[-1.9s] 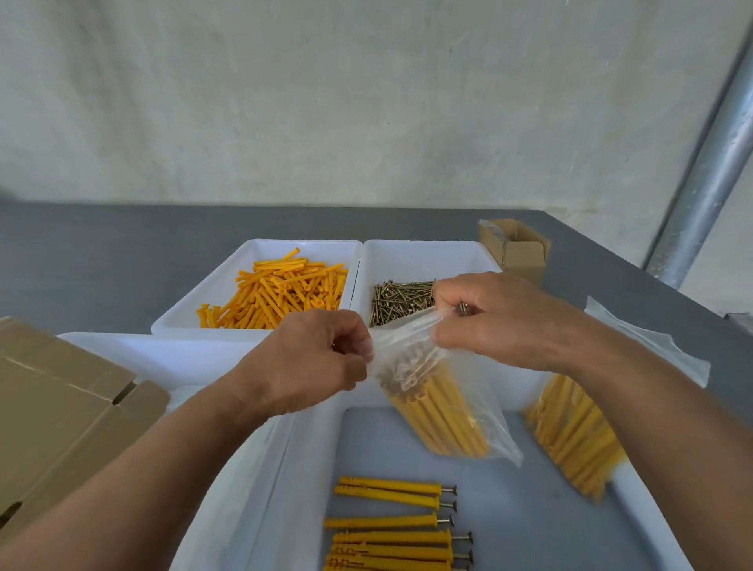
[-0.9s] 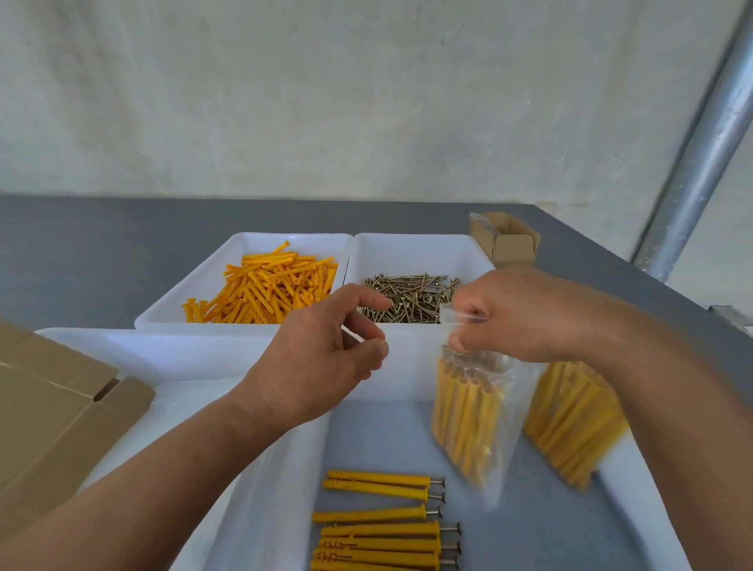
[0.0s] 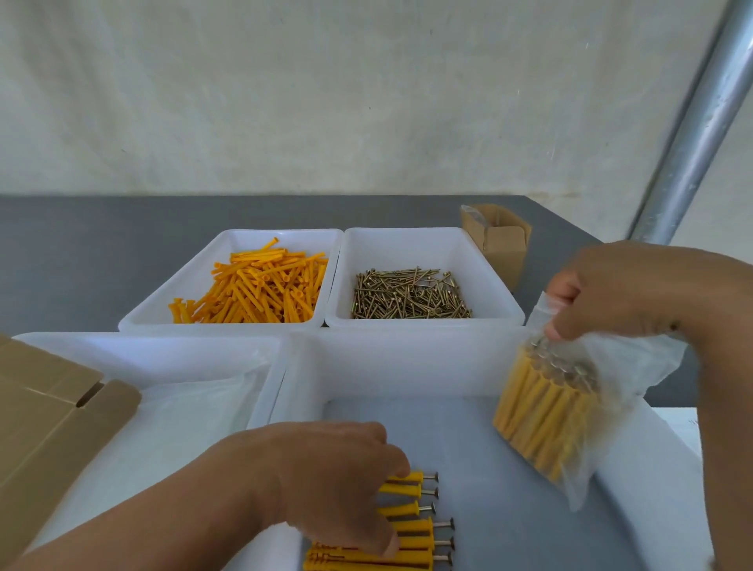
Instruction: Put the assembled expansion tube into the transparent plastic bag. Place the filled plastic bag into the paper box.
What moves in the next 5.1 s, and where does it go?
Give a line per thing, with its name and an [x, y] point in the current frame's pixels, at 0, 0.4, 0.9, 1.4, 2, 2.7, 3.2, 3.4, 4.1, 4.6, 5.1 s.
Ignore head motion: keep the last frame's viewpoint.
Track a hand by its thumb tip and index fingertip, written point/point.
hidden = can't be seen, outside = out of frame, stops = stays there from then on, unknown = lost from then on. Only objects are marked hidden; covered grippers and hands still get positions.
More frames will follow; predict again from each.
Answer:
clear plastic bag of yellow expansion tubes: [555, 400] [546, 389] [533, 413] stops
bunch of assembled yellow tubes with screws: [400, 524] [403, 525] [404, 533] [401, 533] [375, 529] stops
brown cardboard box: [47, 424] [47, 424] [47, 424] [47, 424] [47, 424] outside [25, 445] [28, 424] [252, 220] [424, 331] [397, 378]
left hand: [407, 539]/[417, 469] [391, 529]/[405, 489] [391, 508]/[404, 491] [371, 519]/[396, 509] [323, 377]/[322, 355] [36, 350]/outside [21, 324]/[16, 315] [21, 276]/[36, 264] [136, 68]/[130, 72] [344, 259]/[338, 261] [373, 328]/[341, 326]
right hand: [544, 336]/[583, 339] [546, 329]/[576, 318] [531, 284]/[556, 278] [395, 337]/[392, 348] [366, 446]/[358, 451] [361, 450]/[353, 448] [363, 453]/[357, 448] [365, 454]/[359, 447] [420, 213]/[395, 255] [475, 193]/[465, 250] [399, 279]/[397, 274]

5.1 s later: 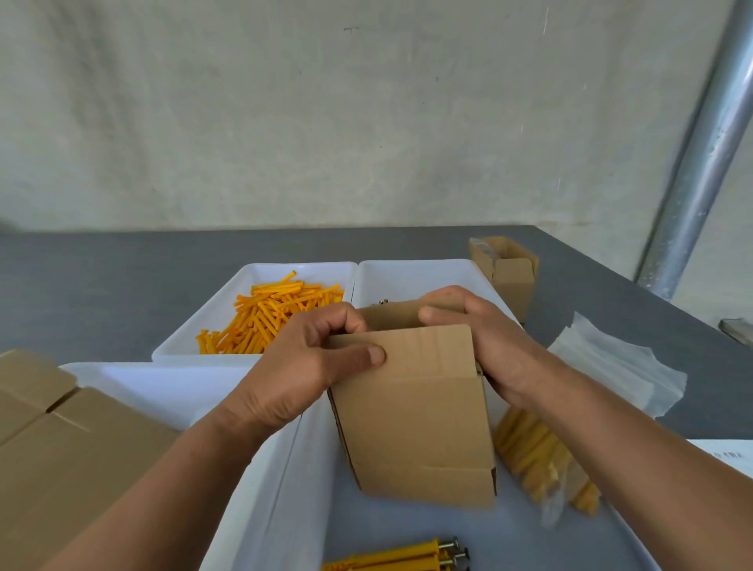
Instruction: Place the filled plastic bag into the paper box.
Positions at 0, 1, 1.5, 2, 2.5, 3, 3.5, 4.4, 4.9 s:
brown cardboard box: [414, 406] [396, 417] [402, 429] [408, 431] [414, 431] [395, 336] [414, 330] [395, 341] [396, 351]
left hand: [390, 359]/[361, 358] [377, 345]/[356, 333] [387, 355]/[403, 327] [439, 378]/[414, 314] [454, 463]/[436, 320] [354, 257]/[363, 261] [342, 277]/[387, 309] [327, 285]/[376, 311] [338, 289]/[398, 319]
right hand: [413, 312]/[411, 308] [411, 337]/[399, 342] [419, 365]/[376, 345] [411, 380]/[382, 355] [418, 384]/[387, 341] [511, 217]/[489, 234] [456, 238]/[457, 242] [415, 273]/[388, 259] [400, 282]/[396, 243]

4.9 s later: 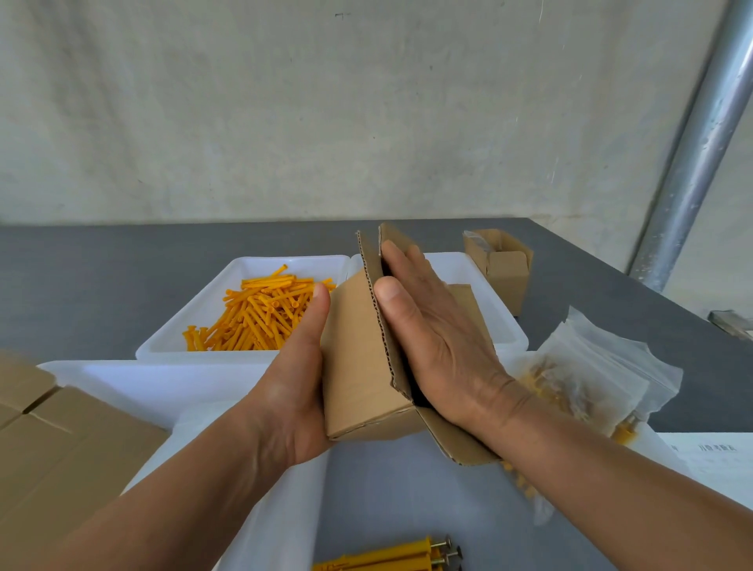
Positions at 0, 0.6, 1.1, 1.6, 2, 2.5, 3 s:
clear plastic bag of yellow expansion tubes: [565, 394] [565, 394] [565, 394] [558, 424] [499, 417] [414, 426] [416, 424]
clear plastic bag of yellow expansion tubes: [626, 430] [626, 430] [626, 430] [616, 458] [562, 441] [476, 438] [483, 438]
brown cardboard box: [382, 353] [389, 358] [393, 329] [390, 324] [375, 310] [356, 305] [361, 306]
left hand: [326, 284]/[389, 315] [332, 284]/[390, 312] [314, 285]/[372, 314] [315, 282]/[375, 310] [294, 279]/[364, 298] [298, 313]/[340, 329] [279, 286]/[351, 299]
right hand: [390, 277]/[387, 237] [369, 282]/[374, 235] [507, 262]/[507, 279] [563, 354]/[592, 348] [497, 321]/[497, 341] [420, 324]/[447, 345] [445, 274]/[476, 303]

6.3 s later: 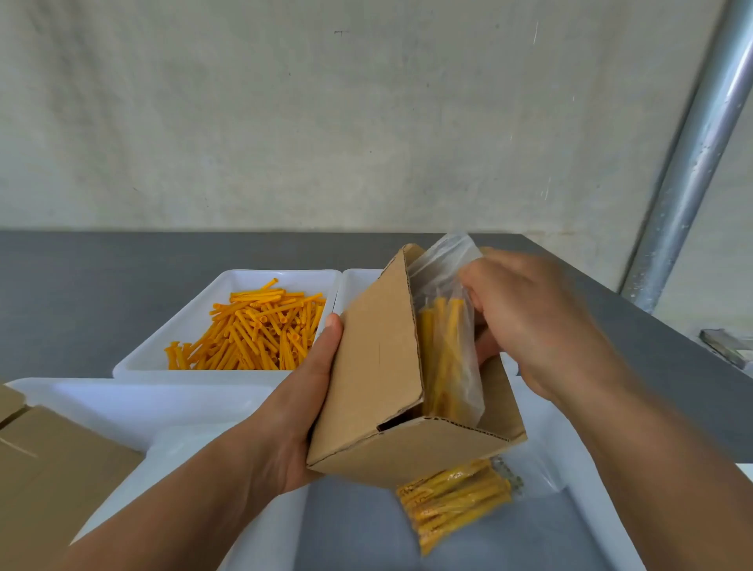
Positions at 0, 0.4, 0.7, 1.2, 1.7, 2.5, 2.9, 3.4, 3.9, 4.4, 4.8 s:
clear plastic bag of yellow expansion tubes: [445, 341] [427, 286] [401, 297] [367, 310] [367, 312] [327, 304] [321, 300] [327, 296] stops
clear plastic bag of yellow expansion tubes: [465, 497] [465, 497] [465, 497] [465, 497] [457, 495] [424, 443] [412, 427] [399, 430] [399, 430] [404, 431] [457, 423]
brown cardboard box: hidden hidden hidden [378, 346] [381, 344] [354, 330] [337, 323] [351, 326] [354, 326] stops
right hand: [474, 285]/[489, 312] [424, 280]/[435, 331] [413, 276]/[404, 316] [484, 392]/[517, 397] [496, 468]/[521, 464] [411, 335]/[369, 365] [404, 327]/[428, 352] [492, 355]/[493, 374] [436, 439]/[443, 431] [439, 425]/[441, 427] [467, 380]/[491, 367]

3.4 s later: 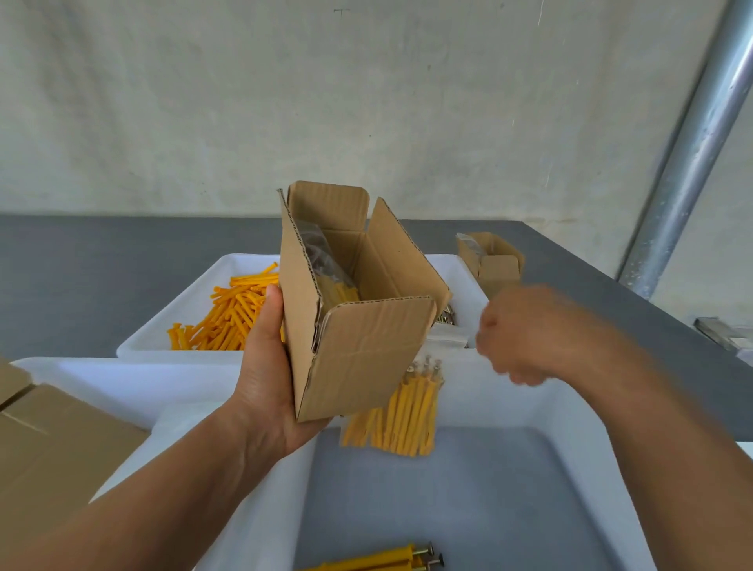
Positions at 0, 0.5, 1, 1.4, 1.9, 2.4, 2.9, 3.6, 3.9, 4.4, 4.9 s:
clear plastic bag of yellow expansion tubes: [329, 277] [332, 273] [332, 272] [334, 275] [331, 275] [340, 280] [353, 289] hidden hidden hidden hidden
clear plastic bag of yellow expansion tubes: [400, 406] [400, 406] [405, 409] [457, 400] [472, 456] [477, 413] [528, 290] [512, 255] [466, 261] [452, 284] [433, 301]
brown cardboard box: [353, 306] [356, 306] [356, 305] [359, 308] [356, 307] [363, 310] [371, 319] [391, 344] [386, 346] [371, 340] [378, 338]
left hand: [275, 289]/[344, 303] [284, 286]/[349, 302] [281, 285]/[349, 301] [281, 285]/[349, 300] [280, 289]/[346, 302] [289, 286]/[352, 302] [296, 287]/[358, 308] [319, 289]/[374, 316] [315, 288]/[370, 313] [303, 285]/[361, 310] [308, 286]/[367, 316]
right hand: [492, 336]/[493, 354] [436, 417]/[443, 410] [439, 403]/[440, 405] [467, 360]/[491, 345] [469, 408]/[475, 409] [488, 349]/[508, 328] [569, 244]/[575, 246] [561, 222]/[601, 234] [522, 233]/[569, 248] [504, 247]/[545, 259] [466, 247]/[490, 280]

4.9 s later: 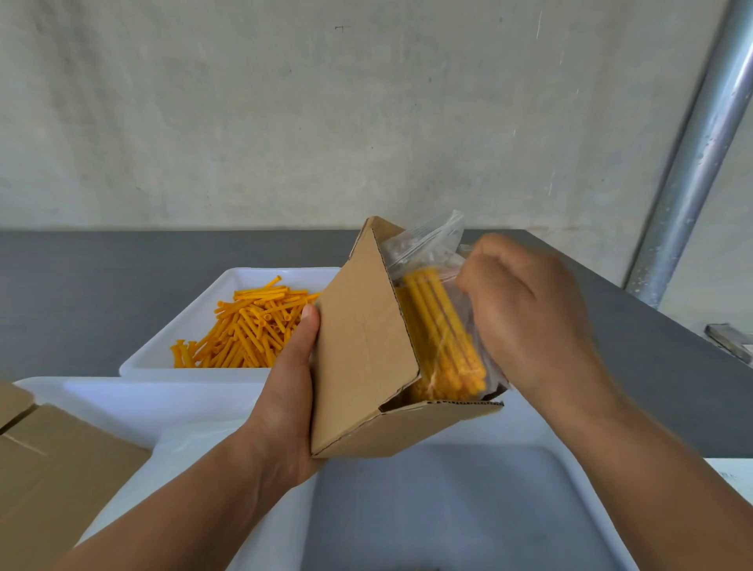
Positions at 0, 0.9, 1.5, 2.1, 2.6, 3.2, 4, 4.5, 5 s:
clear plastic bag of yellow expansion tubes: [438, 320] [404, 309] [386, 288] [327, 258] [344, 254] [362, 242] [530, 143] hidden hidden
brown cardboard box: [382, 356] [377, 356] [366, 347] [341, 321] [340, 322] [359, 317] [491, 227] [570, 278] [573, 314]
left hand: [311, 304]/[370, 333] [311, 303]/[373, 327] [301, 305]/[367, 322] [270, 304]/[335, 303] [276, 309]/[344, 304] [296, 313]/[362, 321] [456, 245]/[474, 260] [564, 290]/[563, 300] [559, 319]/[555, 322]
right hand: [470, 265]/[495, 298] [379, 311]/[386, 319] [368, 311]/[369, 329] [398, 271]/[383, 229] [311, 358]/[354, 259] [352, 323]/[358, 264] [510, 219]/[514, 199] [585, 265]/[586, 264] [577, 299]/[575, 297]

